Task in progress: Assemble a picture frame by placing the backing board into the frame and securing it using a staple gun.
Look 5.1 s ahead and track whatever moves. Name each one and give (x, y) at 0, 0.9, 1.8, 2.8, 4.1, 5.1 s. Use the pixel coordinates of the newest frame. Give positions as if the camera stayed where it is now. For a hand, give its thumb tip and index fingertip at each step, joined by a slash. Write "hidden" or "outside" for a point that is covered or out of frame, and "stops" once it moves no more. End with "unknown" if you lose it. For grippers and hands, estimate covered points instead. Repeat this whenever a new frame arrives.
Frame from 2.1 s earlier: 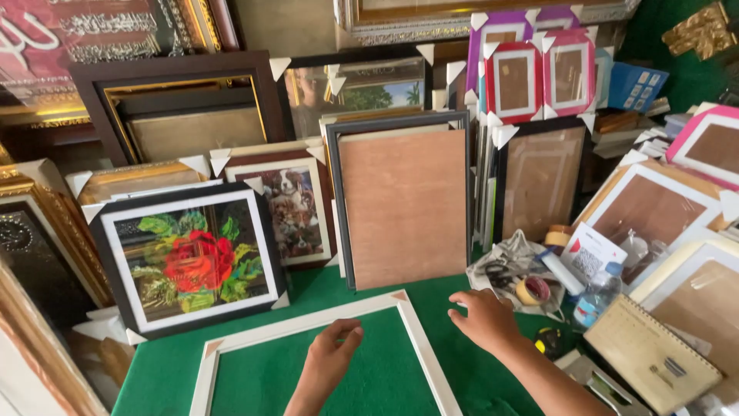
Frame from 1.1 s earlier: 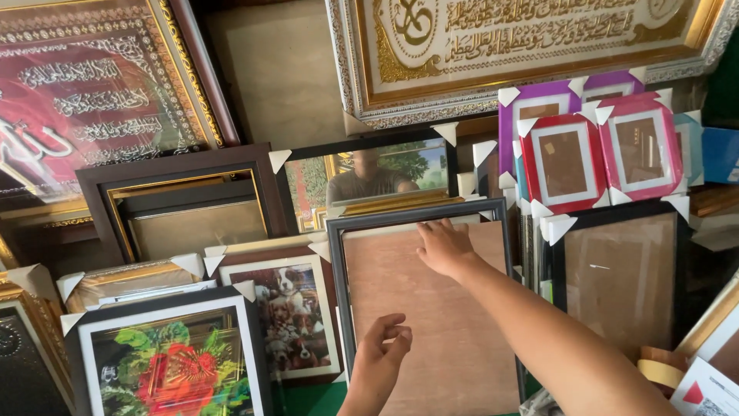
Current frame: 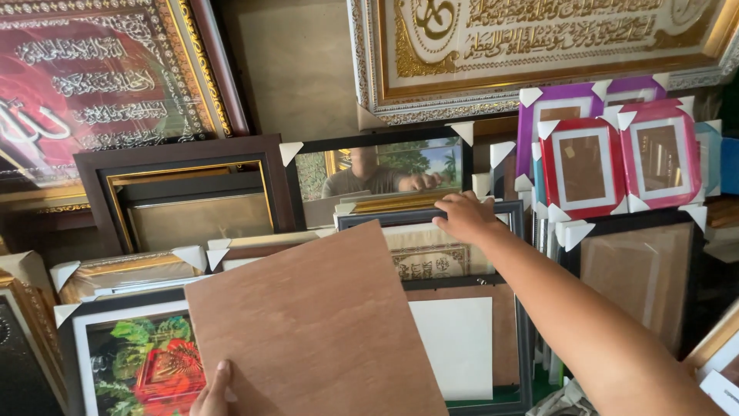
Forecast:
plywood backing board: (309, 341) outside outside outside (424, 307) (399, 351)
gray picture frame: (436, 312) (413, 291) outside outside outside outside
left hand: (225, 360)/(237, 382) outside outside outside outside outside
right hand: (433, 218)/(435, 205) (444, 196)/(467, 202) outside outside (513, 343)/(519, 338) outside

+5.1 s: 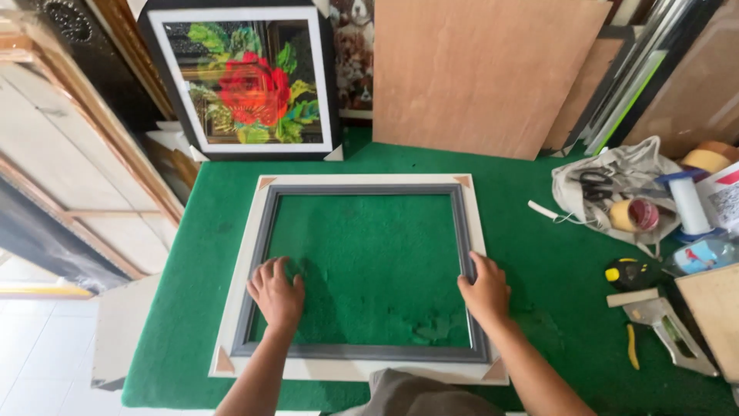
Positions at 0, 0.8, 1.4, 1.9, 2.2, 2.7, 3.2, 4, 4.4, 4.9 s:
metal staple gun: (670, 332) (670, 332) (670, 332) (670, 332) (670, 332) (670, 332) (670, 332) (670, 332) (661, 318) (491, 293)
left hand: (297, 280)/(286, 261) (260, 299)/(249, 276) (254, 300)/(243, 274) (257, 298)/(249, 273) (251, 301)/(240, 280) (250, 316)/(232, 294) (393, 381)/(391, 337) (533, 365)/(538, 327) (528, 364)/(530, 325) (498, 310)/(490, 301)
right hand: (462, 277)/(471, 254) (466, 296)/(482, 265) (458, 295)/(475, 266) (464, 291)/(475, 264) (458, 298)/(471, 273) (456, 310)/(471, 287) (471, 333)/(491, 307) (634, 342)/(671, 320) (655, 328)/(662, 337) (502, 330)/(502, 303)

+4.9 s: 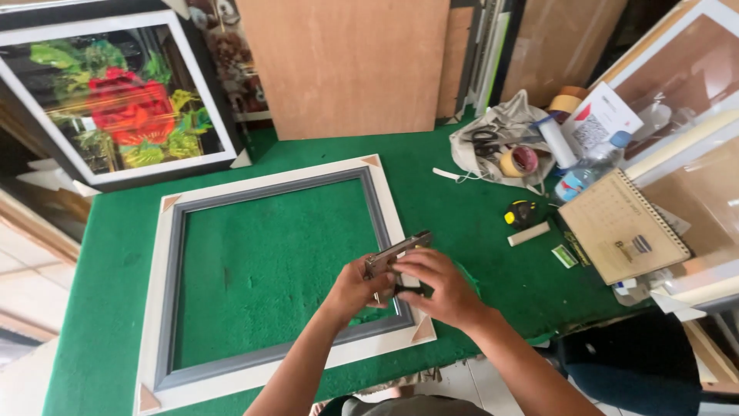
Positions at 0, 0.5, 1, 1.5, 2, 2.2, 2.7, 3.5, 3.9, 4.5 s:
metal staple gun: (395, 263) (356, 269) (359, 256) (371, 259) (453, 278) (486, 300) (534, 314) (573, 279) (567, 274) (552, 270)
strip of staples: hidden hidden hidden hidden hidden hidden hidden (654, 278) (667, 293) (666, 287)
left hand: (398, 277)/(392, 270) (342, 288)/(341, 277) (338, 276)/(332, 270) (347, 281)/(346, 273) (447, 297)/(444, 292) (478, 330)/(485, 320) (531, 339)/(543, 331) (597, 305)/(600, 300) (593, 298)/(593, 293) (575, 297)/(576, 291)
right hand: (398, 294)/(395, 269) (386, 247)/(383, 250) (415, 208)/(411, 213) (437, 211)/(420, 215) (499, 256)/(481, 250) (526, 276)/(507, 269) (609, 321)/(597, 309) (650, 278)/(656, 275) (656, 292)/(664, 289) (669, 291)/(659, 282)

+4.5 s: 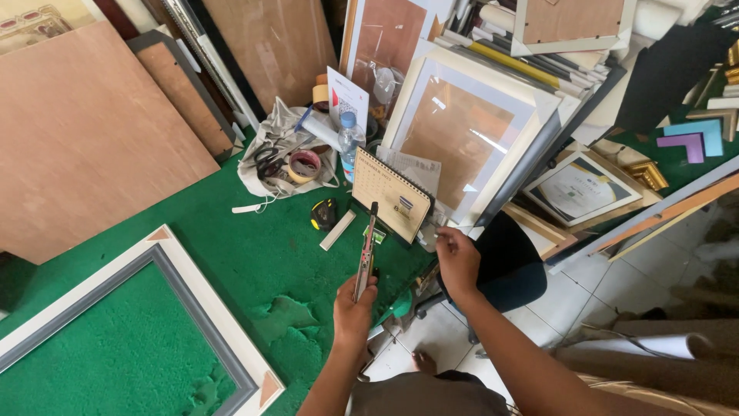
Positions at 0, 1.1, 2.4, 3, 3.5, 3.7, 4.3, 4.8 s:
metal staple gun: (365, 261) (328, 277) (332, 276) (322, 285) (321, 279) (325, 282) (321, 282) (321, 287)
strip of staples: (440, 236) (340, 291) (358, 283) (347, 280) (336, 278) (321, 284) hidden hidden
left hand: (371, 288)/(375, 279) (345, 294)/(343, 297) (346, 296)/(344, 295) (339, 299)/(338, 309) (343, 300)/(339, 298) (338, 306)/(332, 300) (329, 316)/(332, 293) (328, 316)/(334, 292)
right hand: (442, 239)/(436, 232) (351, 290)/(340, 283) (358, 288)/(356, 285) (347, 290)/(332, 270) (341, 283)/(330, 279) (331, 282)/(318, 281) (323, 282)/(313, 275) (322, 277)/(315, 270)

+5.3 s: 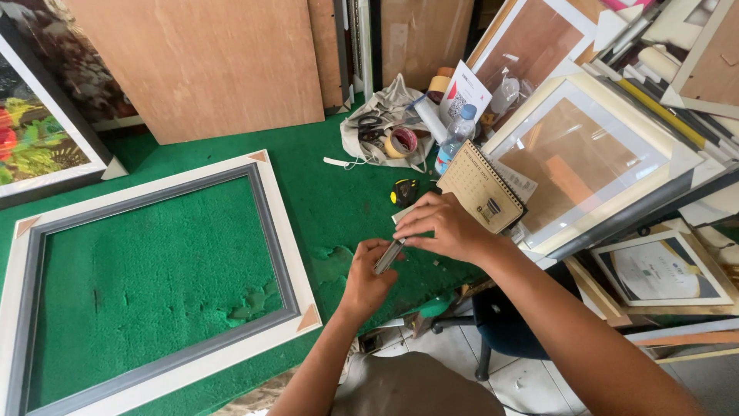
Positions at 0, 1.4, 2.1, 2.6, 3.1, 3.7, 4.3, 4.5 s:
metal staple gun: (394, 248) (396, 251) (394, 252) (389, 247) (388, 246) (389, 244) (385, 222) (387, 221)
left hand: (386, 276)/(401, 258) (389, 279)/(404, 261) (388, 275)/(401, 261) (384, 273)/(397, 256) (382, 271)/(393, 257) (384, 273)/(396, 256) (388, 237)/(387, 246) (390, 235)/(388, 245)
right hand: (404, 240)/(398, 237) (406, 240)/(412, 242) (402, 236)/(411, 241) (402, 240)/(400, 238) (402, 237)/(400, 237) (396, 239)/(401, 237) (395, 242)/(397, 243) (398, 241)/(396, 242)

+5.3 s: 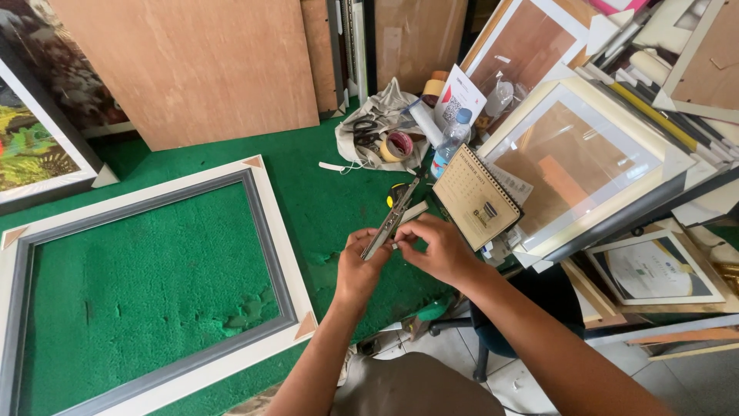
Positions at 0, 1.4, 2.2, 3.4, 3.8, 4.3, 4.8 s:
strip of staples: (395, 244) (402, 239) (409, 238) hidden hidden hidden hidden
left hand: (393, 250)/(391, 247) (401, 250)/(396, 240) (408, 249)/(401, 239) (409, 246)/(402, 238) (402, 249)/(395, 243) (409, 256)/(400, 248) (405, 255)/(397, 247)
right hand: (400, 242)/(398, 241) (403, 241)/(402, 239) (417, 241)/(412, 238) (415, 236)/(409, 238) (447, 243)/(446, 246) (414, 253)/(410, 238) (412, 243)/(411, 235)

